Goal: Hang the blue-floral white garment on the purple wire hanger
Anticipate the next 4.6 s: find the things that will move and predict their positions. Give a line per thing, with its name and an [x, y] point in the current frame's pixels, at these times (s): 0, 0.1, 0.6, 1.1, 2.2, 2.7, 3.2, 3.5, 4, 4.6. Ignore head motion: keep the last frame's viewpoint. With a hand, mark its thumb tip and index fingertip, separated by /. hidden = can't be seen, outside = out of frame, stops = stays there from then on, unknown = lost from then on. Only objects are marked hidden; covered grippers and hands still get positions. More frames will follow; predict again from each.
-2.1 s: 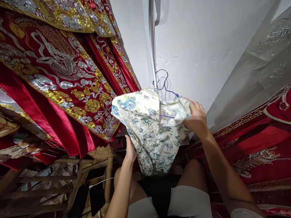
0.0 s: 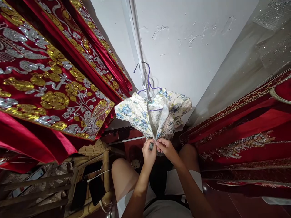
blue-floral white garment: [153, 119] [153, 119] [152, 119] [148, 120] [153, 116] [141, 123] [153, 131] [153, 139] [153, 144] [153, 128]
left hand: [155, 143]/[156, 144] [154, 143]/[155, 144] [155, 143]/[156, 145] [156, 143]/[156, 145] [148, 113]/[149, 112] [96, 114]/[99, 116] [132, 129]/[135, 129] [166, 144]/[168, 146] [140, 145]/[140, 153] [118, 128]/[126, 119]
right hand: [155, 142]/[155, 146] [154, 143]/[155, 148] [155, 138]/[156, 144] [155, 123]/[153, 129] [153, 112]/[151, 118] [157, 132]/[157, 138] [161, 140]/[163, 147] [156, 123]/[157, 136] [154, 125]/[152, 126] [178, 110]/[172, 109]

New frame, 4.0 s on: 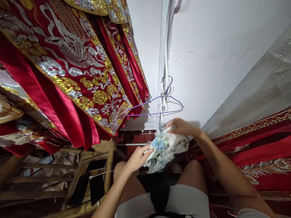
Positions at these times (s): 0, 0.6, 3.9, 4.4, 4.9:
blue-floral white garment: [165, 149] [165, 135] [146, 170] [150, 134] [155, 135]
purple wire hanger: [160, 104] [160, 104] hidden hidden [166, 103]
left hand: [152, 148]/[150, 156] [135, 128]/[142, 121] unknown
right hand: [168, 131]/[166, 131] [191, 121]/[185, 119] [176, 203]/[157, 162] [171, 162]/[162, 162] [166, 149]/[166, 158]

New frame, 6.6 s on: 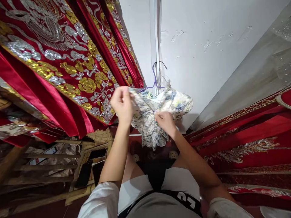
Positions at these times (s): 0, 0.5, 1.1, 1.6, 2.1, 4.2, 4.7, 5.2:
blue-floral white garment: [155, 115] [156, 122] [164, 141] [153, 133] [156, 128] [153, 127] [134, 146] [167, 120]
purple wire hanger: [154, 89] [154, 89] [154, 89] [154, 89] [166, 98] [137, 93] [134, 110] [177, 81]
left hand: [124, 89]/[129, 94] [132, 128]/[135, 125] [160, 129]/[164, 133] [132, 132]/[130, 139] [135, 102]/[139, 99] [129, 101]/[130, 97] unknown
right hand: [155, 115]/[159, 123] [159, 135]/[162, 144] [162, 136]/[166, 133] [168, 109]/[164, 107] [174, 115]/[171, 115] [166, 134]/[150, 108] [175, 114]/[171, 118] [220, 96]/[212, 100]

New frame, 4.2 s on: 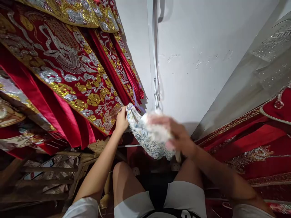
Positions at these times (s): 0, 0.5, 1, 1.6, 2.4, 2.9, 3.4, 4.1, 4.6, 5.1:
blue-floral white garment: [152, 136] [135, 156] [166, 129] [150, 134] [160, 135] [164, 133] [159, 133] [161, 139] [158, 136] [154, 133]
purple wire hanger: [137, 107] [135, 121] [173, 94] [159, 108] stops
right hand: [163, 142]/[149, 120] [173, 123]/[170, 127] [213, 106]/[207, 109] [179, 146]/[177, 145] [170, 159]/[173, 169] [168, 169]/[169, 180] [165, 138]/[165, 144] [162, 114]/[164, 122] [159, 117]/[160, 124] [163, 143]/[164, 149]

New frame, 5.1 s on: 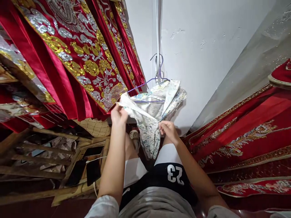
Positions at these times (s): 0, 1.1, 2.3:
blue-floral white garment: [152, 115] [166, 137] [152, 125]
purple wire hanger: [154, 85] [154, 85] [167, 88]
right hand: [161, 125]/[161, 131] [174, 122]/[165, 133] [174, 107]/[168, 105]

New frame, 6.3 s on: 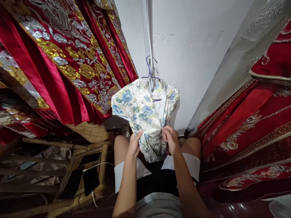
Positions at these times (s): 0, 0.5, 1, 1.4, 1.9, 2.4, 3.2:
blue-floral white garment: [148, 116] [154, 113] [151, 113] [151, 111] [154, 113] [147, 114] [154, 148]
left hand: [142, 130]/[141, 128] [156, 136]/[156, 134] [155, 135]/[157, 138] [156, 136]/[156, 140] [157, 84]/[156, 89] [112, 106]/[113, 108] [152, 126]/[154, 130]
right hand: [161, 129]/[162, 134] [157, 135]/[157, 140] [153, 106]/[154, 110] [152, 85]/[151, 88] [156, 88]/[156, 93] [156, 118]/[157, 122] [156, 128]/[153, 137]

